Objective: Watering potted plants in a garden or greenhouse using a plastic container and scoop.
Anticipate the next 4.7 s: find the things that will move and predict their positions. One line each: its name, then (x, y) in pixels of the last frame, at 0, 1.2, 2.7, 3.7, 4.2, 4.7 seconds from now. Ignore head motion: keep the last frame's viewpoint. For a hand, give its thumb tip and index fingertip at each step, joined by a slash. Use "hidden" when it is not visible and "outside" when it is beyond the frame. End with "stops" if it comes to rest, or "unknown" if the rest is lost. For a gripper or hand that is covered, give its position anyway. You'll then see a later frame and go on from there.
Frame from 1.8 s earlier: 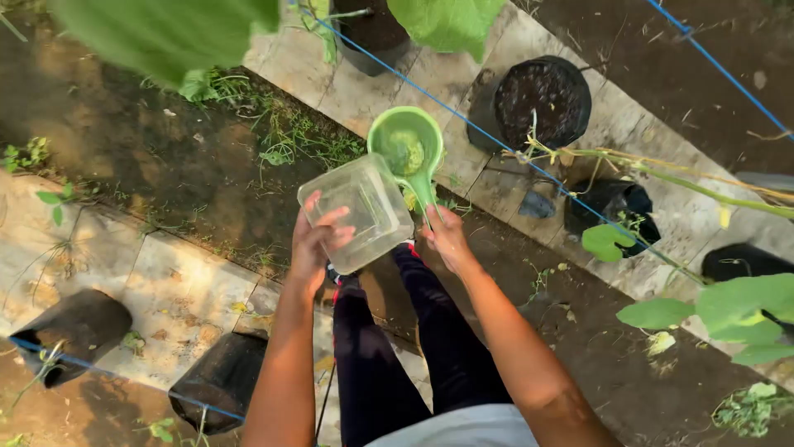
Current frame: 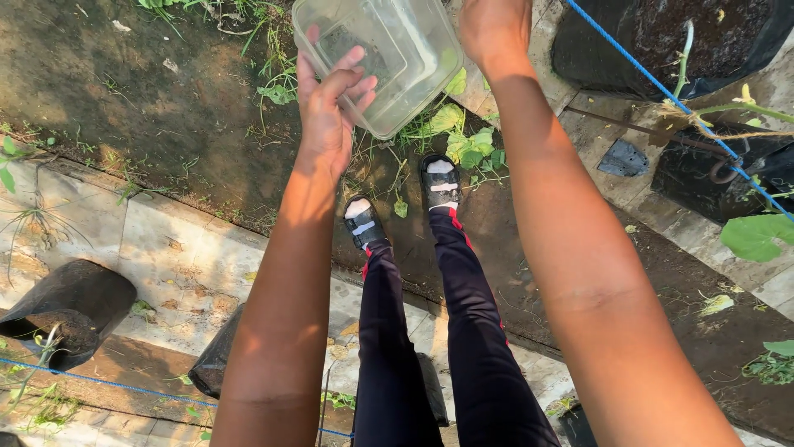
clear plastic container: (378, 52) (373, 280) hidden hidden hidden outside
green plastic scoop: hidden (454, 151) (349, 397) outside hidden hidden
left hand: (350, 75)/(310, 26) (263, 264)/(320, 228) unknown
right hand: outside (494, 251)/(482, 258) outside/(488, 435) (331, 428)/(363, 423) outside unknown

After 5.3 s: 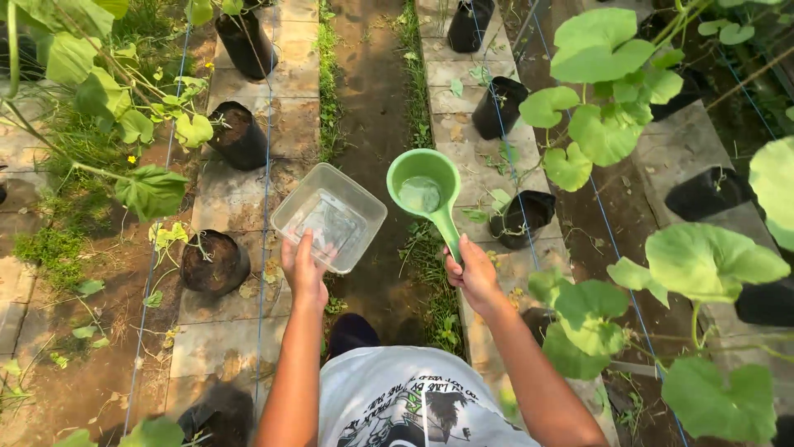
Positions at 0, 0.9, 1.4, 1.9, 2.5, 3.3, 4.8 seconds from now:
clear plastic container: (329, 217) (312, 13) outside outside outside outside outside
green plastic scoop: (424, 187) outside outside outside outside outside outside
left hand: (307, 235)/(297, 225) (299, 11)/(287, 11) outside outside outside outside outside
right hand: (464, 238)/(448, 254) (409, 10)/(390, 16) outside outside outside outside outside

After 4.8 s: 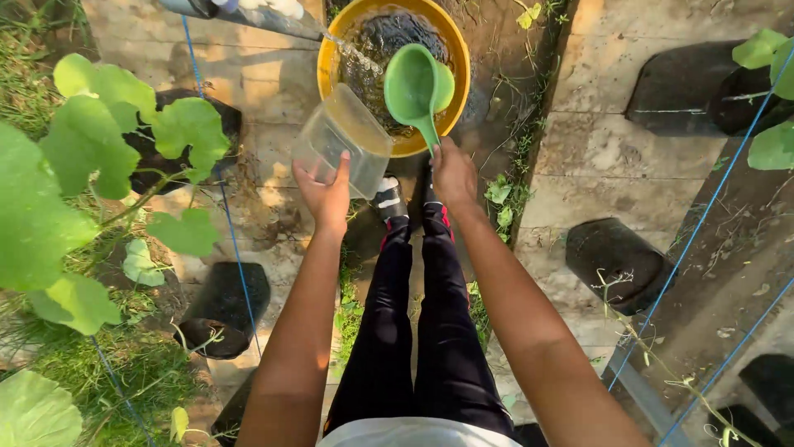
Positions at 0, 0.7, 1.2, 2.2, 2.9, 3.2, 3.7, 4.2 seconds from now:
clear plastic container: (344, 142) (323, 107) (305, 109) (371, 54) (375, 81) (376, 99) (390, 104) (465, 155)
green plastic scoop: (418, 89) (401, 79) (381, 82) (455, 80) (456, 82) (467, 81) (508, 95) (670, 85)
left hand: (346, 156)/(299, 157) (332, 125)/(282, 119) (313, 121)/(265, 118) (398, 79)/(347, 48) (348, 92)/(361, 84) (341, 107)/(357, 94) (350, 113)/(369, 93) (406, 173)/(425, 105)
right hand: (435, 147)/(438, 153) (414, 122)/(418, 128) (414, 119)/(424, 145) (478, 128)/(484, 151) (485, 129)/(492, 150) (494, 132)/(500, 154) (534, 162)/(536, 188) (652, 206)/(629, 236)

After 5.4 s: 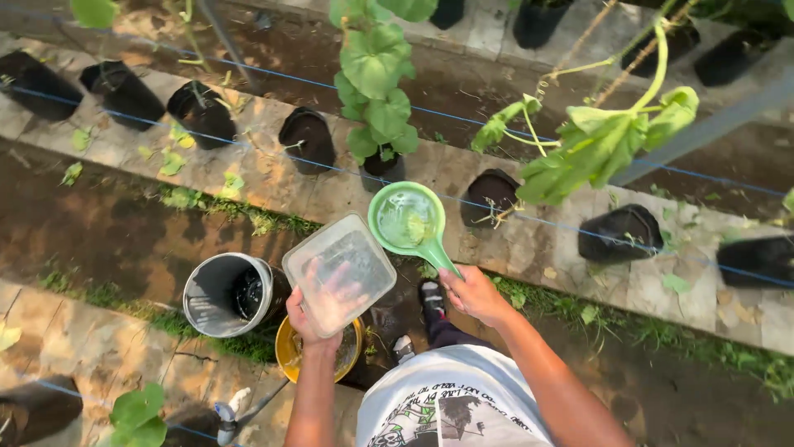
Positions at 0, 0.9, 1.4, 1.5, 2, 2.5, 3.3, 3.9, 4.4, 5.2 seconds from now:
clear plastic container: (339, 273) (620, 298) outside outside outside outside outside outside outside outside
green plastic scoop: (408, 222) (730, 360) outside outside outside outside outside outside outside outside
left hand: (296, 287)/(317, 257) (594, 272)/(614, 270) outside outside outside outside outside outside outside outside
right hand: (441, 269)/(447, 286) (699, 416)/(681, 425) outside outside outside outside outside outside outside outside

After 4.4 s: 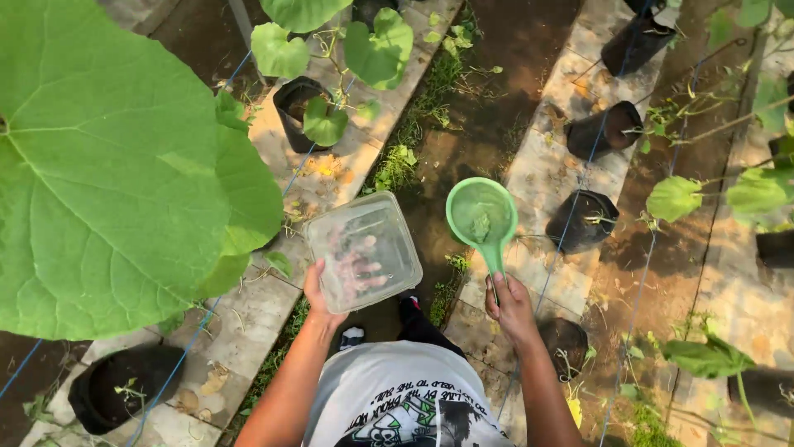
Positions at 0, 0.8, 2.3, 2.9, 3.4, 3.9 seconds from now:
clear plastic container: (363, 251) (387, 187) (457, 1) outside (385, 10) (371, 31)
green plastic scoop: (481, 217) (437, 146) outside outside outside (334, 54)
left hand: (320, 258)/(341, 226) (361, 199)/(358, 174) (438, 9)/(433, 1) (421, 0)/outside (384, 18)/(362, 26) (377, 40)/(358, 52)
right hand: (497, 275)/(488, 289) (468, 180)/(467, 197) outside outside outside (369, 42)/(369, 47)

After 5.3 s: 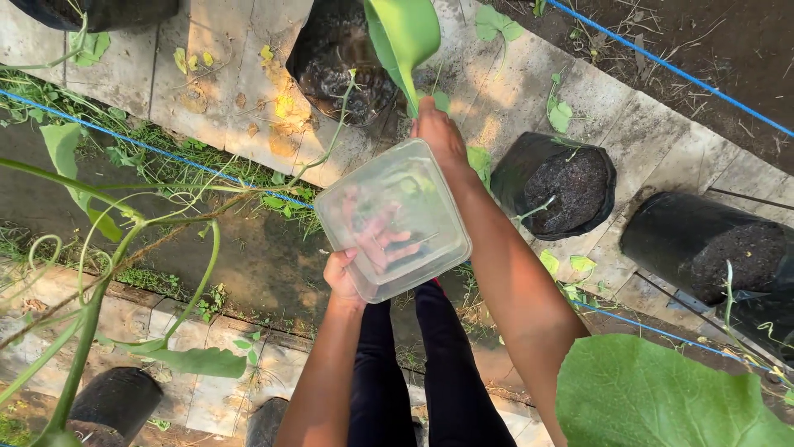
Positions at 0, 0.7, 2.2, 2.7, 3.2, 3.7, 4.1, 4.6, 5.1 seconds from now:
clear plastic container: (392, 220) (401, 248) outside outside outside outside outside outside outside
green plastic scoop: (402, 35) (470, 133) outside outside outside outside outside outside outside
left hand: (351, 253)/(351, 188) (353, 286)/(351, 206) outside outside outside outside outside outside outside
right hand: (419, 121)/(427, 116) (484, 211)/(472, 218) outside outside outside outside outside outside (28, 363)/(42, 378)

